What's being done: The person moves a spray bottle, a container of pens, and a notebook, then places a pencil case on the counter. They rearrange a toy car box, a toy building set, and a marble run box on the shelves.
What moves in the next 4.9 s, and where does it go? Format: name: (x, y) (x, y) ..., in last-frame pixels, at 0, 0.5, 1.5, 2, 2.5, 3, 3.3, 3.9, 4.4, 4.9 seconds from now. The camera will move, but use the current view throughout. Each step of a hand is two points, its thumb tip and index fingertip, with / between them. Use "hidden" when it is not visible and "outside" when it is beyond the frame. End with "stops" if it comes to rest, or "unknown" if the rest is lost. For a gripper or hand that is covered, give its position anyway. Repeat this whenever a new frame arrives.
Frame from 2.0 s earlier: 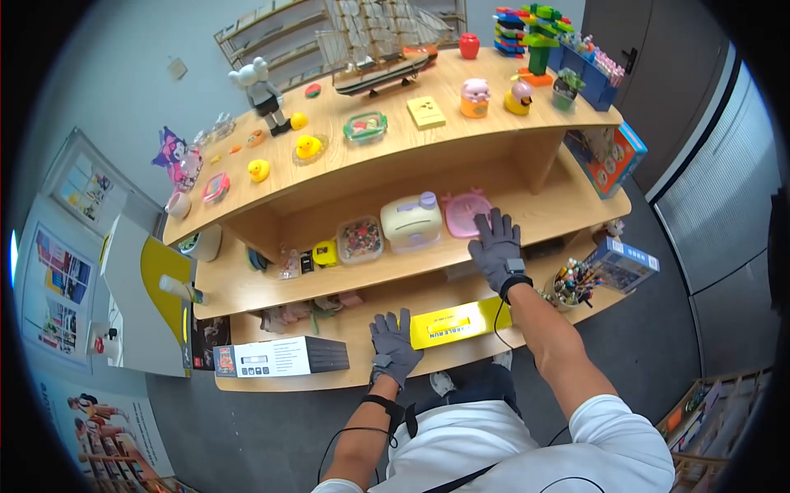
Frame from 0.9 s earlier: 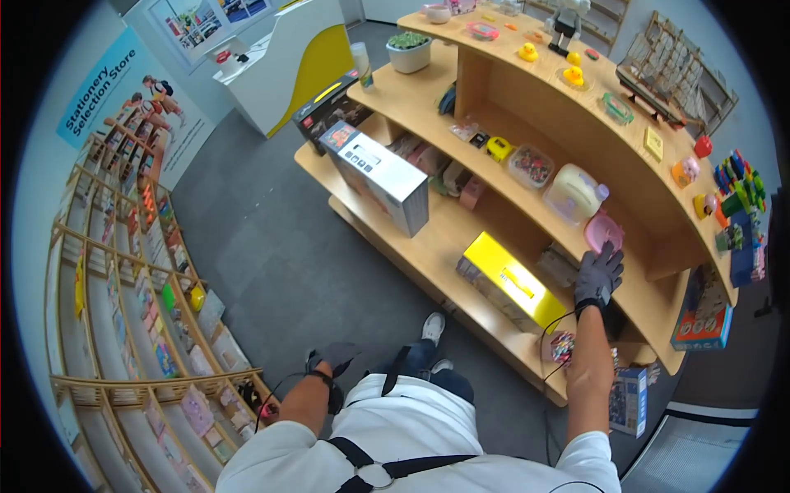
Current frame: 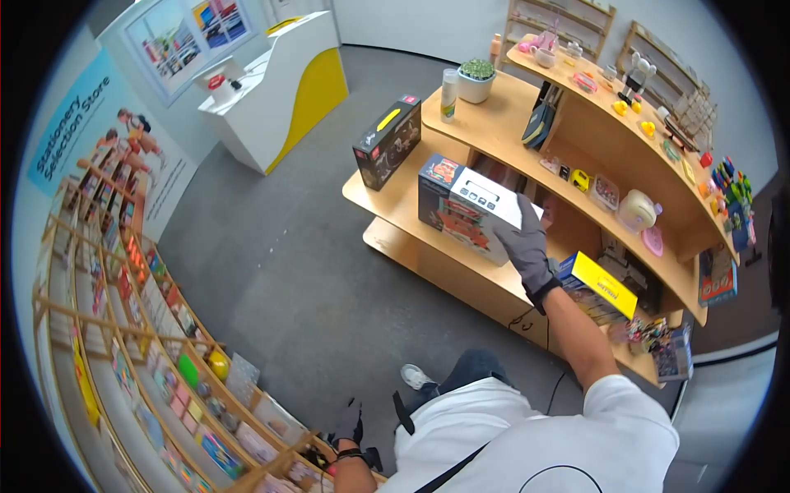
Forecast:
white spray bottle: (448, 95) (448, 95) (409, 92) (383, 165) (405, 182) stops
left hand: (357, 401)/(357, 400) (336, 384)/(336, 389) (246, 237)/(246, 244) (245, 199)/(247, 205) (251, 170)/(253, 173) (284, 139)/(287, 141) (309, 123)/(312, 127) (372, 83)/(370, 86) (478, 48)/(481, 64) (484, 56)/(481, 68)
right hand: (497, 227)/(520, 199) (436, 115)/(474, 109) (406, 87)/(413, 87) (371, 162)/(391, 166) (397, 178)/(410, 185) (385, 184)/(405, 196) (379, 198)/(394, 213) (425, 99)/(435, 115) (478, 83)/(488, 93) (464, 74)/(476, 82)

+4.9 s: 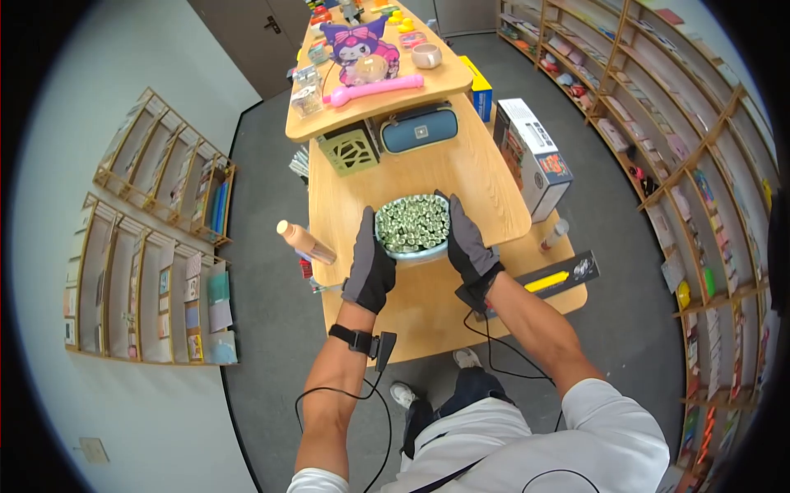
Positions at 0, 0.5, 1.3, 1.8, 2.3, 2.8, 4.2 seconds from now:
plant in light blue pot: (412, 228) (388, 353) (421, 329) stops
peach-colored bottle: (305, 242) (305, 242) (305, 242) (305, 242) (322, 225) (346, 345) (341, 326)
left hand: (367, 213)/(391, 215) (355, 338)/(375, 335) (394, 321)/(403, 320) (322, 302)/(317, 299) (327, 235)/(321, 217) (343, 355)/(345, 338) (343, 338)/(344, 315)
right hand: (452, 202)/(437, 195) (413, 341)/(411, 323) (449, 307)/(440, 305) (492, 352)/(484, 351) (475, 405)/(463, 400) (439, 452)/(425, 447) (416, 435)/(411, 428)

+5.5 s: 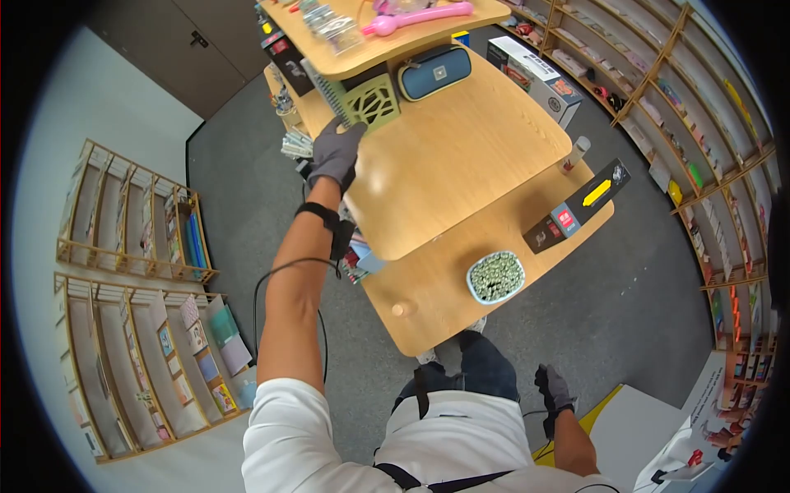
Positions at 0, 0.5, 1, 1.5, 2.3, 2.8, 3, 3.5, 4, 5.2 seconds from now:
left hand: (363, 124)/(344, 117) (364, 110)/(350, 104) (359, 123)/(351, 119) (362, 110)/(352, 106) (363, 127)/(353, 127) (326, 180)/(331, 176) (301, 220)/(308, 230) (313, 208)/(313, 189) (322, 133)/(305, 110) (337, 120)/(330, 101)
right hand: (548, 362)/(536, 367) (563, 365)/(553, 370) (568, 321)/(562, 328) (562, 330)/(558, 338) (532, 293)/(524, 293) (470, 291)/(462, 290) (427, 280)/(419, 271) (390, 281)/(367, 251) (387, 117)/(379, 121) (412, 84)/(410, 87)

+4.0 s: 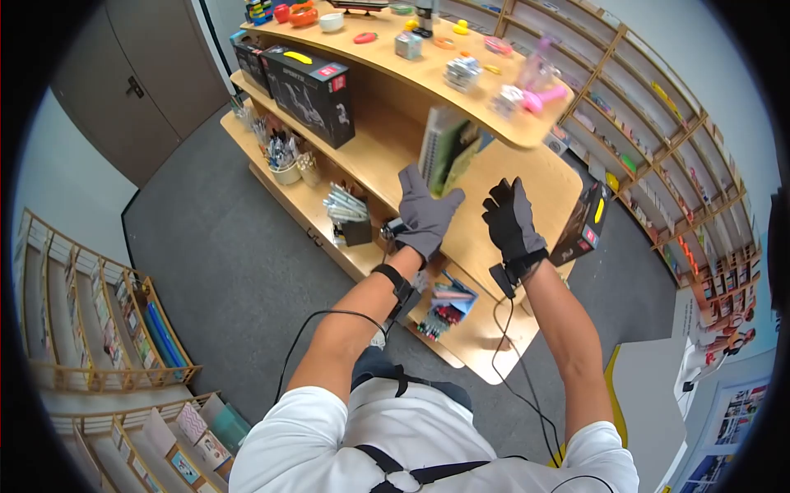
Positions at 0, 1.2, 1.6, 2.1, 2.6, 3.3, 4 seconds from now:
left hand: (462, 195)/(416, 167) (447, 180)/(432, 158) (444, 174)/(423, 151) (450, 179)/(433, 157) (441, 173)/(427, 153) (459, 170)/(415, 151) (457, 176)/(414, 153)
right hand: (515, 180)/(495, 182) (492, 144)/(477, 144) (495, 143)/(477, 146) (469, 159)/(480, 152) (470, 161)/(483, 152) (486, 142)/(473, 146) (481, 140)/(467, 144)

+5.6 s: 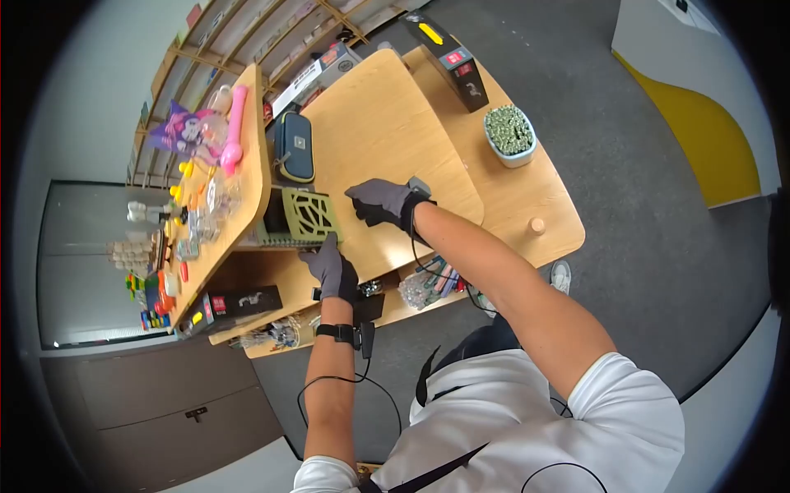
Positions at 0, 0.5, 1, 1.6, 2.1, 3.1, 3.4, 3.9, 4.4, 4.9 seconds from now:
blue pencil case: (294, 147) (290, 142) (285, 139) (293, 147) (311, 190) (300, 202) (307, 204) (461, 210) (718, 299) (759, 261)
left hand: (330, 236)/(307, 239) (333, 232)/(305, 248) (336, 233)/(309, 240) (332, 226)/(306, 242) (341, 229)/(311, 239) (327, 282)/(320, 273) (319, 300)/(319, 283) (463, 322)/(405, 270) (654, 306)/(650, 270) (704, 254)/(701, 241)
right hand: (345, 194)/(349, 205) (294, 162)/(319, 144) (265, 151)/(272, 130) (284, 141)/(283, 134) (309, 164)/(310, 158) (318, 196)/(323, 175) (317, 177)/(323, 180) (519, 258)/(516, 248) (676, 345)/(694, 302) (762, 261)/(755, 236)

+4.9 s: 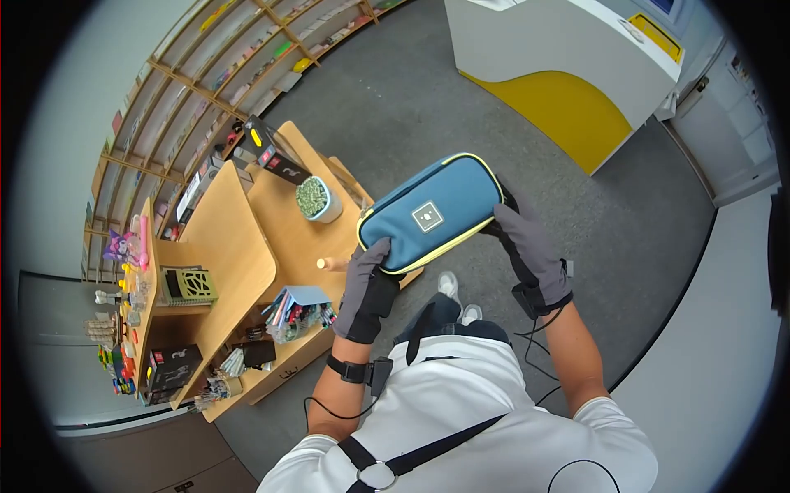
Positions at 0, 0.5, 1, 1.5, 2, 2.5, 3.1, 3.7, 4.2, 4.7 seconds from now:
blue pencil case: (430, 214) (475, 136) (498, 82) (545, 40) outside outside outside outside outside outside
left hand: (381, 241)/(387, 230) (423, 134)/(444, 142) (460, 86)/(463, 101) (508, 51)/(507, 61) (480, 83)/(476, 90) (482, 90)/(480, 98) (483, 87)/(481, 94) (487, 81)/(485, 87) (486, 82)/(484, 88) (491, 86)/(487, 93)
right hand: (497, 205)/(491, 184) (522, 132)/(513, 141) (531, 87)/(526, 103) (564, 40)/(548, 41) outside outside (608, 8)/(610, 3) (598, 1)/outside (586, 1)/outside (561, 8)/outside

